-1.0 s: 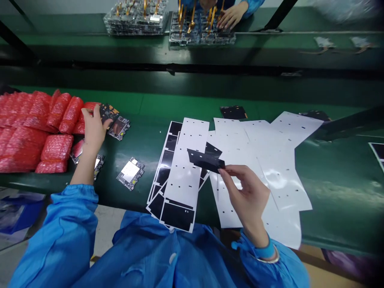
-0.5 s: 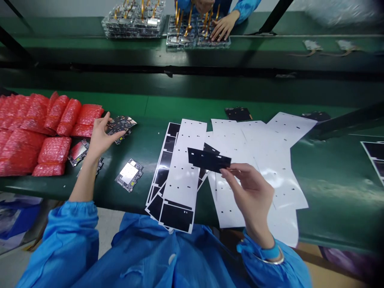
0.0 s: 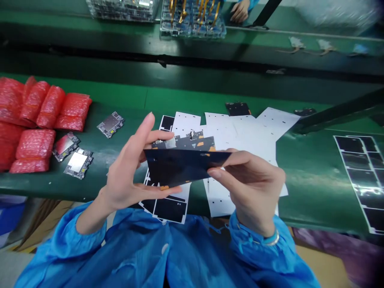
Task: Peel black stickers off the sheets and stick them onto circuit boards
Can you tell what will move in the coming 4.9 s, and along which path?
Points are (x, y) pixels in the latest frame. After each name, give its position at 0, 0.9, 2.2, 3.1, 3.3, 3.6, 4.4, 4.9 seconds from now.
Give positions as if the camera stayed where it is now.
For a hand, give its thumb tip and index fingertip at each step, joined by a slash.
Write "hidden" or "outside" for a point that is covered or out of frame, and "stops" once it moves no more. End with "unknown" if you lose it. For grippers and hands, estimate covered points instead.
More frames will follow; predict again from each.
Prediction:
circuit board: (183, 149) (193, 150) (226, 103) stops
black sticker: (186, 166) (191, 169) (226, 103) stops
black sticker: hidden hidden (172, 123) (172, 123) (176, 125) (183, 130) (177, 139) (213, 120)
black sticker: hidden hidden (178, 144) (178, 144) (178, 144) (181, 155) (180, 165) (170, 155)
black sticker: hidden hidden (181, 161) (181, 161) (181, 161) (180, 178) (175, 182) (168, 173)
black sticker: hidden hidden hidden (183, 180) (183, 180) (179, 199) (168, 198) (164, 191)
white sticker sheet: (183, 132) (183, 132) (200, 159) hidden hidden hidden hidden hidden
white sticker sheet: (166, 125) (166, 125) (166, 156) (182, 163) (182, 162) (183, 171) (181, 179) (170, 174)
left hand: (182, 189)/(154, 110) (177, 191)/(159, 122) (168, 186)/(180, 174) (169, 181)/(180, 172) (169, 179)/(177, 171) (172, 150)/(168, 146) (184, 155)/(181, 161) (165, 151)/(164, 147)
right hand: (202, 169)/(214, 169) (210, 174)/(221, 174) (198, 190)/(198, 161) (187, 140)/(191, 130) (183, 132)/(190, 121) (196, 142)/(213, 117) (190, 153)/(185, 155) (218, 129)/(212, 134)

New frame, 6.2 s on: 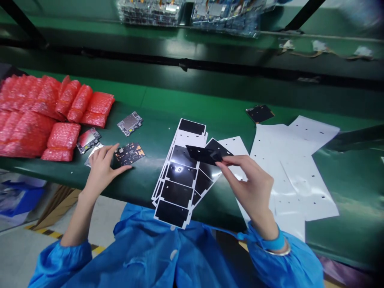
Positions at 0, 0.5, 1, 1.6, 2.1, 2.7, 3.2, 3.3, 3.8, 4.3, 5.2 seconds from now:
circuit board: (130, 154) (130, 152) (205, 157) (223, 160) (233, 157) (219, 99) stops
black sticker: (205, 155) (205, 164) (201, 173) (224, 177) (228, 175) (219, 99) stops
black sticker: (186, 157) (186, 157) (186, 157) (186, 157) (186, 157) (186, 157) (185, 151) (185, 150) (179, 150) (191, 152) (223, 141)
black sticker: (181, 174) (181, 174) (181, 174) (181, 174) (181, 174) (181, 174) (182, 168) (182, 168) (179, 166) (187, 174) (186, 172)
black sticker: (176, 194) (176, 194) (176, 194) (176, 194) (176, 194) (176, 194) (177, 187) (177, 188) (177, 185) (178, 192) (174, 191)
white sticker sheet: (181, 176) (181, 176) (181, 176) (181, 176) (181, 176) (181, 176) (192, 168) (190, 169) (186, 170) (198, 176) (188, 173)
left hand: (127, 160)/(120, 144) (130, 162)/(124, 142) (191, 195)/(181, 139) (190, 201)/(182, 137) (191, 194)/(197, 155) (196, 126)/(193, 108) (173, 162)/(165, 150) (173, 163)/(165, 150) (171, 162)/(166, 155) (179, 162)/(176, 165) (175, 163)/(178, 158)
right hand: (217, 163)/(219, 164) (218, 166)/(224, 169) (216, 176)/(226, 181) (231, 182)/(245, 184) (231, 181)/(241, 185) (212, 158)/(213, 158) (194, 156)/(195, 137) (194, 156)/(194, 139) (178, 169)/(179, 146) (190, 164)/(186, 156) (223, 152)/(220, 155)

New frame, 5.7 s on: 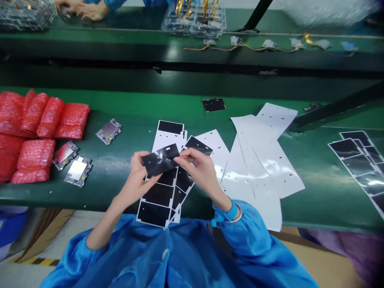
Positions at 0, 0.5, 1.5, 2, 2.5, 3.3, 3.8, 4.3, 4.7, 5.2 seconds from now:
circuit board: (109, 131) (121, 140) (169, 155) (173, 153) (174, 151) (179, 110) (179, 106) stops
black sticker: (161, 160) (185, 151) (166, 174) (174, 170) (175, 168) (179, 111) (179, 106) stops
black sticker: (165, 177) (165, 177) (165, 177) (165, 177) (165, 177) (165, 177) (164, 165) (162, 166) (164, 171) (168, 168)
black sticker: (159, 194) (159, 194) (159, 194) (159, 194) (159, 194) (159, 194) (160, 182) (164, 187) (168, 190) (170, 189)
white sticker sheet: (162, 178) (162, 178) (162, 178) (162, 178) (162, 178) (162, 178) (163, 168) (163, 169) (164, 170) (167, 169)
left hand: (156, 168)/(157, 159) (116, 142)/(113, 140) (167, 191)/(132, 136) (166, 192)/(141, 137) (167, 192)/(143, 142) (171, 131)/(173, 115) (152, 176)/(147, 172) (158, 181)/(159, 182) (162, 183)/(163, 185) (164, 182)/(165, 181)
right hand: (175, 157)/(178, 159) (199, 155)/(201, 157) (189, 170)/(199, 172) (196, 170)/(206, 174) (197, 171)/(207, 171) (178, 171)/(187, 158) (167, 174)/(165, 153) (164, 177)/(159, 176) (170, 175)/(166, 180) (174, 172)/(170, 177)

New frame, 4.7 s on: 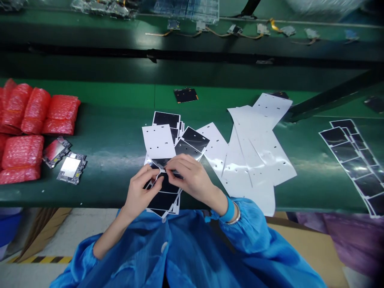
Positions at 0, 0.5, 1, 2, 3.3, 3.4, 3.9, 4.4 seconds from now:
circuit board: (72, 168) (72, 168) (72, 168) (113, 163) hidden hidden hidden hidden
black sticker: (162, 164) (165, 161) (156, 160) (168, 158) (172, 172) (174, 172) (179, 172) (182, 171)
black sticker: (166, 184) (169, 183) (161, 178) stops
left hand: (160, 177)/(161, 179) (162, 176)/(163, 175) (160, 177)/(160, 171) (110, 161)/(103, 154) (169, 199)/(132, 137) (169, 200)/(132, 138) (171, 198)/(138, 140) (171, 196)/(143, 143)
right hand: (168, 169)/(164, 174) (172, 166)/(168, 170) (175, 161)/(168, 162) (187, 160)/(188, 161) (197, 172)/(204, 173) (198, 172)/(205, 174) (201, 175)/(211, 176) (202, 175)/(215, 177)

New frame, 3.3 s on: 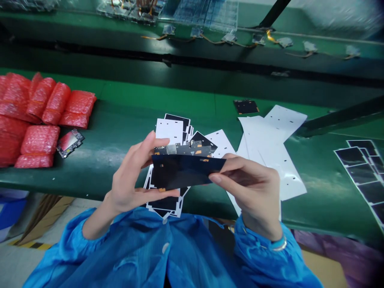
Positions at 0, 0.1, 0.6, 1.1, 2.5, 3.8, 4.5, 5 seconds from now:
circuit board: hidden hidden hidden (206, 148) (201, 148) (214, 102) stops
black sticker: (186, 171) (188, 171) (192, 172) (196, 171) (198, 171) (214, 102) stops
black sticker: (166, 178) (166, 178) (166, 178) (166, 178) (166, 178) (166, 178) (169, 164) (169, 169)
white sticker sheet: (168, 136) (168, 136) (168, 136) (168, 136) (168, 136) (168, 136) (172, 153) (167, 155)
left hand: (176, 198)/(151, 134) (176, 199)/(152, 135) (178, 197)/(157, 138) (179, 195)/(162, 141) (181, 200)/(162, 141) (204, 125)/(203, 100) (160, 178)/(160, 180) (167, 182)/(168, 185)
right hand: (206, 175)/(215, 177) (207, 175)/(215, 177) (211, 178)/(221, 180) (212, 178)/(225, 181) (215, 177)/(226, 180) (177, 178)/(184, 152) (171, 173)/(169, 158) (172, 176)/(167, 180)

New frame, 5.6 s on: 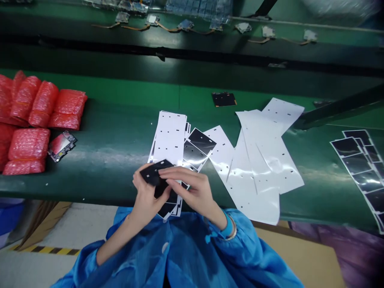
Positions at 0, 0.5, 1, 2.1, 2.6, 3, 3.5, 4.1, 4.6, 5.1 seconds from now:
circuit board: (62, 146) (62, 146) (87, 150) (119, 135) (174, 151) (181, 153) (186, 150) (184, 155) (185, 84) (185, 84)
black sticker: (157, 173) (160, 177) (192, 162) (204, 158) (172, 168) (187, 169) (189, 168) (185, 160) (185, 84) (185, 84)
red bubble-wrap packet: (68, 110) (68, 110) (68, 110) (68, 110) (68, 110) (68, 110) (68, 110) (68, 110) (68, 110) (86, 118)
left hand: (163, 185)/(161, 172) (153, 185)/(152, 167) (105, 168)/(99, 152) (119, 148)/(111, 128) (168, 194)/(132, 141) (168, 199)/(134, 141) (170, 198)/(139, 141) (169, 183)/(177, 169) (139, 111)/(127, 91) (98, 124)/(91, 128)
right hand: (176, 176)/(169, 177) (176, 171)/(178, 175) (213, 168)/(205, 172) (219, 160)/(222, 161) (199, 166)/(209, 169) (213, 171)/(221, 174) (218, 171)/(224, 173) (216, 164)/(214, 167) (230, 165)/(226, 168) (149, 150)/(148, 141)

